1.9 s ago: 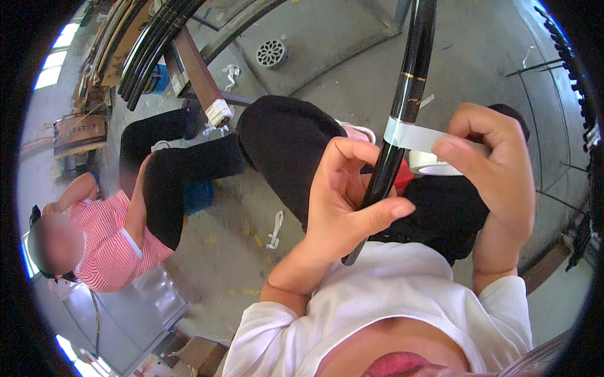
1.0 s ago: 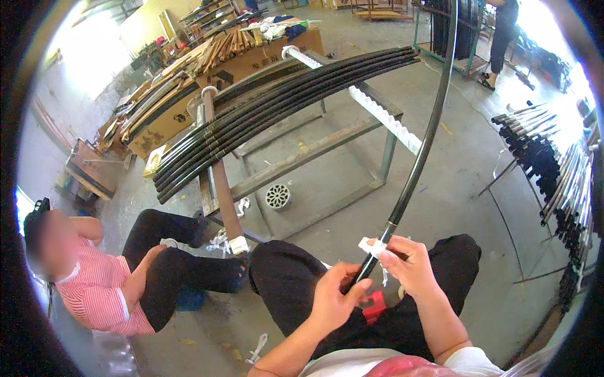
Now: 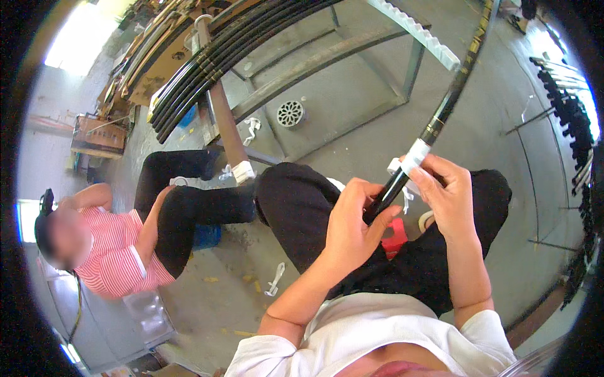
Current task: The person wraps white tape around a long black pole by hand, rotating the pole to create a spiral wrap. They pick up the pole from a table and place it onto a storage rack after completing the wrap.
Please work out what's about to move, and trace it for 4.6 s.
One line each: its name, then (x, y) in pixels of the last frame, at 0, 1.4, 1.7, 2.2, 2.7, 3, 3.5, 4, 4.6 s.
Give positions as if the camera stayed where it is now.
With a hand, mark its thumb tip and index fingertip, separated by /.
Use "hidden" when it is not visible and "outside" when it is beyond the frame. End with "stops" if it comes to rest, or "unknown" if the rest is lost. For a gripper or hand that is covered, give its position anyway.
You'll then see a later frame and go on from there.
long black pole with gold markings: (435, 125) (503, 85) (496, 94) (501, 96) (508, 95) (511, 103) (497, 99) (506, 118) (483, 141)
roll of white tape: (399, 168) (439, 173) (436, 181) (439, 192) (440, 204) (441, 204) (434, 203) (436, 215) (441, 182)
left hand: (392, 201)/(382, 187) (345, 193)/(352, 195) (334, 194)/(340, 195) (335, 194)/(339, 195) (327, 179)/(330, 181) (325, 182)/(330, 184) (313, 142)/(310, 142) (316, 185)/(317, 188) (428, 242)/(422, 199)
right hand: (413, 171)/(406, 161) (468, 185)/(457, 181) (454, 194)/(446, 188) (450, 200)/(442, 189) (450, 212)/(442, 201) (450, 212)/(443, 200) (443, 212)/(438, 200) (449, 221)/(441, 209) (452, 193)/(446, 181)

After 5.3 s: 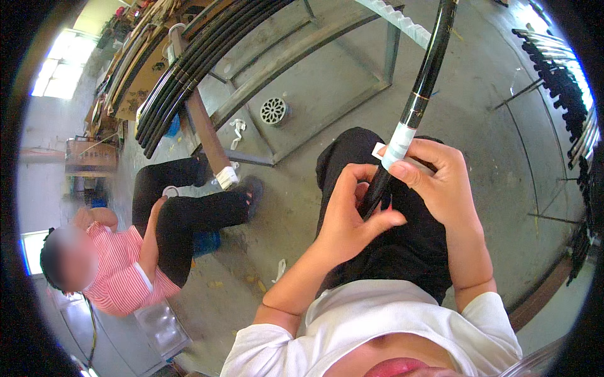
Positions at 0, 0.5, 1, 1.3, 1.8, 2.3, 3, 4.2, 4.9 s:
long black pole with gold markings: (415, 107) (423, 103) (422, 111) (418, 111) (417, 105) (413, 115) (396, 132) (554, 118) hidden
roll of white tape: (382, 152) (383, 152) (382, 160) (376, 168) (377, 164) (375, 167) (400, 179) hidden hidden
left hand: (387, 197)/(380, 179) (383, 193)/(377, 181) (379, 201)/(390, 190) (366, 193)/(393, 197) (395, 212)/(370, 187) (391, 211)/(364, 194) (374, 210)/(376, 198) (539, 177)/(536, 157) (591, 158)/(590, 149)
right hand: (393, 165)/(388, 150) (401, 162)/(391, 148) (402, 171)/(391, 158) (399, 172)/(388, 157) (395, 173)/(390, 156) (394, 178)/(388, 161) (405, 171)/(403, 167) (429, 123)/(424, 112) (432, 97)/(424, 87)

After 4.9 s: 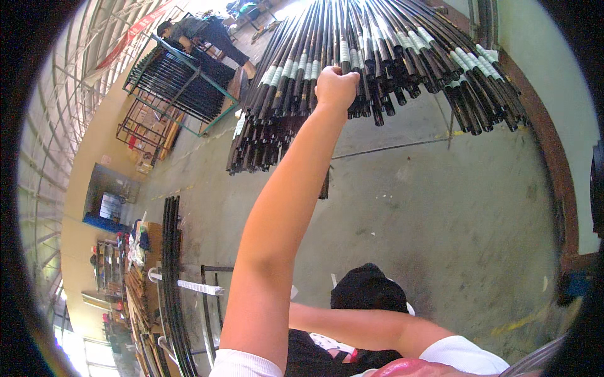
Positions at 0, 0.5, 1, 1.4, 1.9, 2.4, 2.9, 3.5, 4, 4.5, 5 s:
long black pole with gold markings: (344, 49) (365, 40) (337, 74) (337, 74) hidden hidden hidden hidden hidden hidden hidden
long black pole with gold markings: hidden hidden (325, 101) (308, 103) (248, 266) (210, 363) (209, 373) (220, 376) (224, 374) outside outside
roll of white tape: hidden hidden hidden hidden hidden (250, 366) outside outside outside outside outside
left hand: (354, 77)/(347, 74) (372, 60)/(362, 61) (332, 128)/(310, 132) (313, 125)/(306, 138) (268, 310)/(282, 297) outside/(229, 371) outside outside outside outside outside
right hand: (251, 308)/(247, 304) (251, 310)/(248, 302) (270, 314)/(269, 312) (276, 314)/(276, 313) (266, 326)/(261, 313) (258, 369)/(235, 353) outside outside outside outside outside

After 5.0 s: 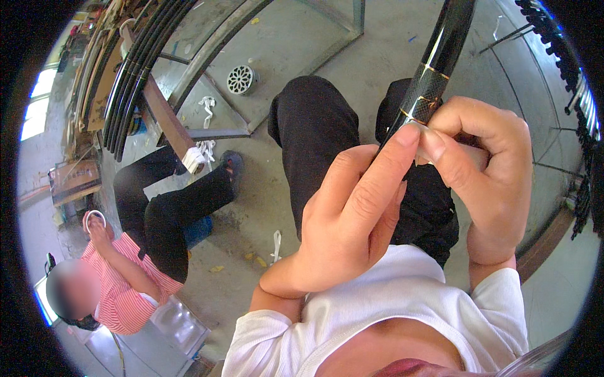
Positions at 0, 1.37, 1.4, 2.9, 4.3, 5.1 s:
long black pole with gold markings: (423, 97) (408, 115) (403, 115) (403, 135) (383, 127) (391, 132)
roll of white tape: (467, 156) (484, 158) (485, 158) (480, 172) (439, 172) (439, 194)
left hand: (392, 186)/(395, 135) (391, 206)/(363, 142) (391, 206)/(362, 142) (394, 211)/(393, 173) (399, 197)/(366, 153) (395, 218)/(364, 166)
right hand: (432, 141)/(444, 155) (463, 163)/(458, 149) (465, 161)/(461, 149) (477, 167)/(496, 175) (447, 173)/(441, 127) (433, 221)/(431, 139)

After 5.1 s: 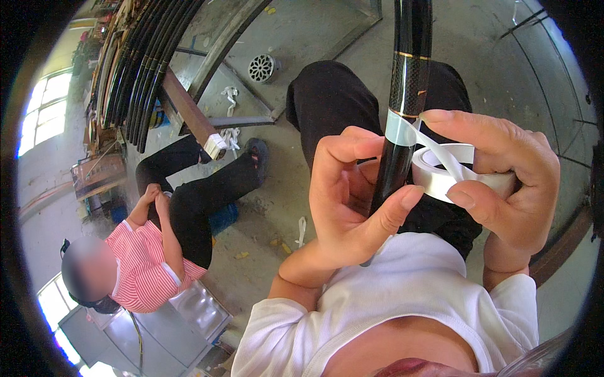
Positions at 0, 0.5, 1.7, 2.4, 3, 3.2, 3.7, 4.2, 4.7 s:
long black pole with gold markings: (406, 108) (412, 111) (427, 121) (455, 106) (456, 79) (457, 78) (468, 82) (482, 91) (472, 85)
roll of white tape: (458, 173) (460, 174) (464, 157) (418, 128) (428, 102) (429, 99) (440, 94) (452, 96) (444, 92)
left hand: (413, 200)/(379, 143) (419, 198)/(386, 143) (422, 209)/(388, 156) (439, 200)/(428, 158) (433, 162)/(416, 138) (435, 155)/(428, 135) (442, 161)/(417, 136) (452, 156)/(434, 129) (441, 152)/(418, 128)
right hand: (451, 203)/(449, 115) (455, 200)/(448, 126) (470, 141)/(486, 150) (449, 131)/(428, 108) (454, 110)/(438, 91) (456, 101)/(439, 84) (463, 104)/(449, 86) (475, 115)/(459, 95) (465, 107)/(451, 90)

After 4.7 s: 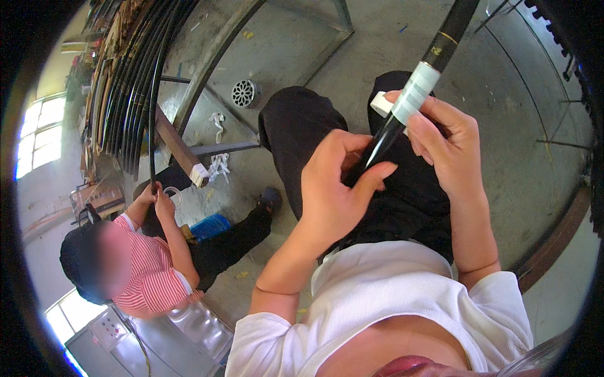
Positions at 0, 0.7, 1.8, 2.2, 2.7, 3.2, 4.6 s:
long black pole with gold markings: (415, 92) (407, 91) (404, 87) (411, 95) (384, 89) (394, 82) (410, 33)
roll of white tape: (385, 106) (380, 106) (376, 114) (367, 119) (398, 122) (429, 103) (383, 58)
left hand: (390, 164)/(366, 144) (387, 161)/(365, 135) (392, 167)/(367, 149) (355, 161)/(390, 168) (376, 154)/(366, 147) (386, 173)/(371, 152) (377, 163)/(380, 141)
right hand: (406, 116)/(394, 101) (403, 115)/(387, 102) (393, 137)/(391, 116) (386, 152)/(375, 128) (399, 124)/(396, 121) (420, 100)/(421, 101) (385, 79)/(384, 83)

